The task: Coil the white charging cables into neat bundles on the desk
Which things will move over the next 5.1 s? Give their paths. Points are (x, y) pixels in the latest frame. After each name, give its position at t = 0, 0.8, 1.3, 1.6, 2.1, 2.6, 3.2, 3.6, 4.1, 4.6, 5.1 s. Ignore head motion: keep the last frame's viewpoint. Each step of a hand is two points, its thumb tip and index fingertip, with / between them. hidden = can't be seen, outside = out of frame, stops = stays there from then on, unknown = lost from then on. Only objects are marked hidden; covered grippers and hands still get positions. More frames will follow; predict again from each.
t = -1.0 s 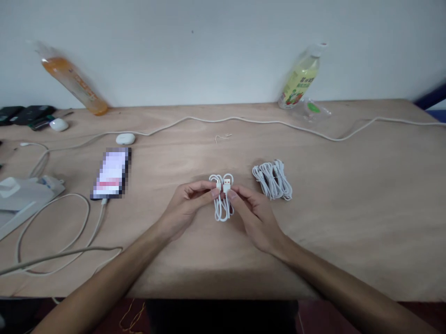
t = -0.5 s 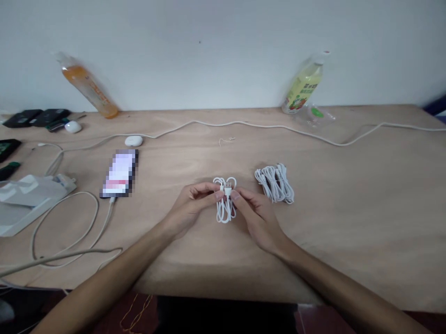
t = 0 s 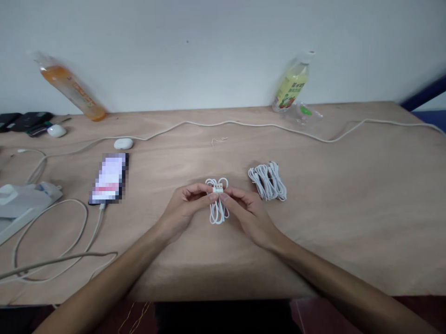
left hand: (221, 194)/(218, 195) (219, 190)/(221, 193) (220, 193)/(221, 192) (220, 194)/(221, 193) (221, 193)/(222, 192) (219, 191)/(223, 193) (223, 197)/(215, 197) (214, 185)/(218, 192) (214, 189)/(221, 196) (220, 195)/(217, 201) (214, 189)/(222, 200)
right hand: (218, 194)/(221, 210) (223, 186)/(213, 205) (218, 190)/(216, 209) (218, 191)/(214, 207) (218, 193)/(214, 205) (218, 192)/(214, 203) (214, 196)/(218, 203) (220, 188)/(212, 198) (226, 183)/(213, 199) (215, 196)/(214, 206) (213, 202)/(218, 206)

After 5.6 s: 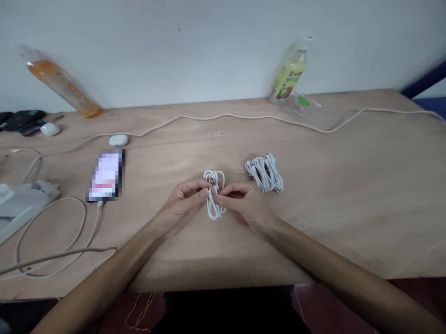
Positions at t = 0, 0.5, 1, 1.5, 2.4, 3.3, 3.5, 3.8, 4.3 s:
left hand: (213, 190)/(213, 197) (214, 184)/(212, 187) (222, 192)/(214, 188) (224, 191)/(220, 191) (225, 190)/(217, 187) (223, 191)/(216, 188) (223, 191)/(217, 187) (223, 191)/(215, 188) (220, 186)/(215, 187)
right hand: (206, 200)/(214, 200) (211, 194)/(218, 202) (217, 192)/(225, 203) (221, 193)/(227, 203) (221, 193)/(225, 202) (220, 195)/(226, 203) (220, 194)/(226, 203) (219, 194)/(225, 203) (215, 192)/(218, 199)

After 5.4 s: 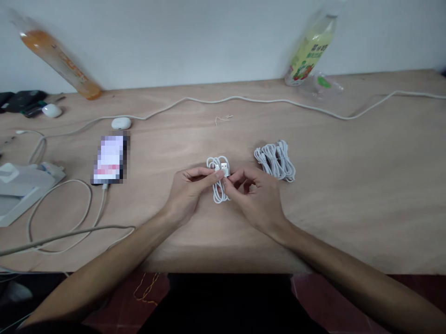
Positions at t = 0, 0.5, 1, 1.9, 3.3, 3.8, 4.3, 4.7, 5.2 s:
white USB charging cable: (220, 178) (219, 178) (219, 178) (219, 178) (222, 170) (212, 180) (223, 177) (230, 179) (226, 182)
left hand: (230, 176)/(221, 174) (229, 175)/(220, 174) (230, 176)/(220, 174) (229, 176)/(219, 175) (216, 158)/(227, 161) (225, 167)/(230, 175) (218, 162)/(231, 171) (229, 177)/(234, 176) (221, 174)/(230, 174)
right hand: (224, 179)/(228, 190) (224, 179)/(228, 190) (224, 179)/(228, 190) (224, 179)/(229, 191) (225, 168)/(237, 168) (218, 179)/(220, 180) (241, 163)/(247, 163) (235, 163)/(239, 161) (227, 171)/(225, 165)

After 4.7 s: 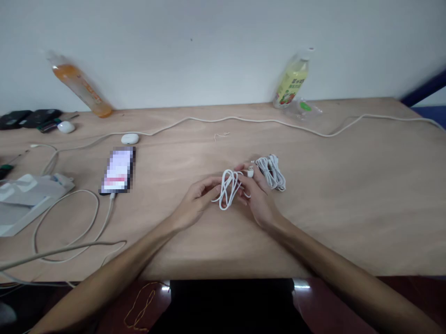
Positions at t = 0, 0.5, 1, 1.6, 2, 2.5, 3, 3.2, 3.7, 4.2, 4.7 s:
white USB charging cable: (229, 188) (226, 191) (227, 190) (222, 199) (222, 186) (219, 186) (220, 188) (218, 188) (220, 191) stops
left hand: (228, 187)/(232, 186) (221, 183)/(229, 184) (223, 182)/(232, 194) (228, 187)/(235, 199) (223, 177)/(231, 182) (226, 182)/(222, 182) (230, 186)/(223, 183) (230, 186)/(217, 184) (231, 191)/(218, 186) (225, 181)/(221, 187) (227, 182)/(221, 183)
right hand: (233, 174)/(237, 172) (226, 181)/(224, 176) (230, 174)/(223, 173) (228, 179)/(221, 183) (233, 176)/(230, 168) (226, 177)/(224, 170) (223, 184)/(214, 184) (222, 186)/(212, 190) (221, 187)/(214, 183) (227, 180)/(219, 183) (227, 179)/(222, 179)

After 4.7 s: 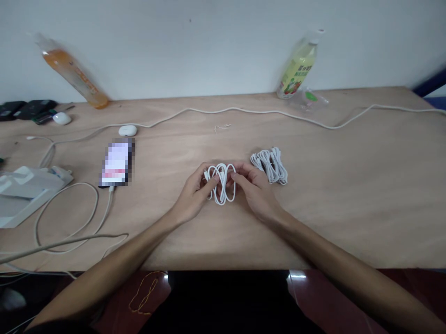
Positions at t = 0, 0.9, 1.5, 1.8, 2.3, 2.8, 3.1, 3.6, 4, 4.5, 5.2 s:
white USB charging cable: (222, 184) (220, 183) (221, 186) (221, 185) (224, 186) (221, 182) (220, 182) (222, 181) (223, 182) (223, 183) (231, 185)
left hand: (226, 175)/(221, 176) (219, 173)/(225, 169) (223, 175)/(231, 167) (223, 172)/(230, 167) (224, 172)/(230, 175) (222, 170)/(222, 170) (224, 172)/(224, 171) (223, 168)/(230, 168) (224, 176)/(229, 169) (228, 177)/(231, 170) (225, 172)/(224, 177)
right hand: (227, 172)/(222, 172) (217, 181)/(224, 173) (217, 186)/(215, 181) (220, 186)/(215, 182) (223, 186)/(218, 185) (222, 179)/(223, 175) (219, 175)/(223, 178) (227, 166)/(219, 167) (230, 162)/(221, 170) (214, 177)/(217, 177) (219, 178)/(221, 180)

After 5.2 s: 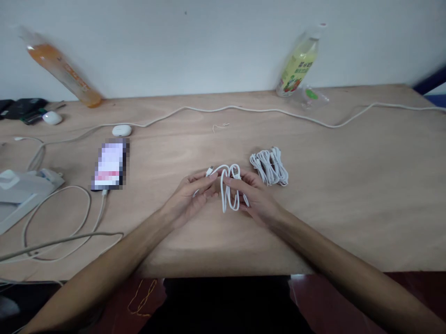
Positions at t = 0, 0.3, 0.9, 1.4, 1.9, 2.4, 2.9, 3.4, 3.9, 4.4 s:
white USB charging cable: (230, 187) (227, 189) (235, 186) (237, 184) (232, 185) (225, 185) (221, 184) (216, 179) (213, 178) (212, 175)
left hand: (223, 175)/(223, 180) (220, 185)/(202, 187) (207, 172)/(218, 178) (216, 171)/(228, 174) (216, 169)/(227, 192) (227, 181)/(218, 204) (216, 169)/(220, 195) (209, 160)/(214, 186) (205, 157)/(209, 182) (199, 155)/(207, 176)
right hand: (217, 181)/(219, 183) (219, 184)/(219, 185) (227, 177)/(227, 176) (231, 173)/(230, 172) (223, 175)/(222, 178) (225, 185)/(216, 174) (223, 197)/(205, 171) (228, 183)/(224, 169) (223, 180)/(229, 183) (232, 181)/(235, 180)

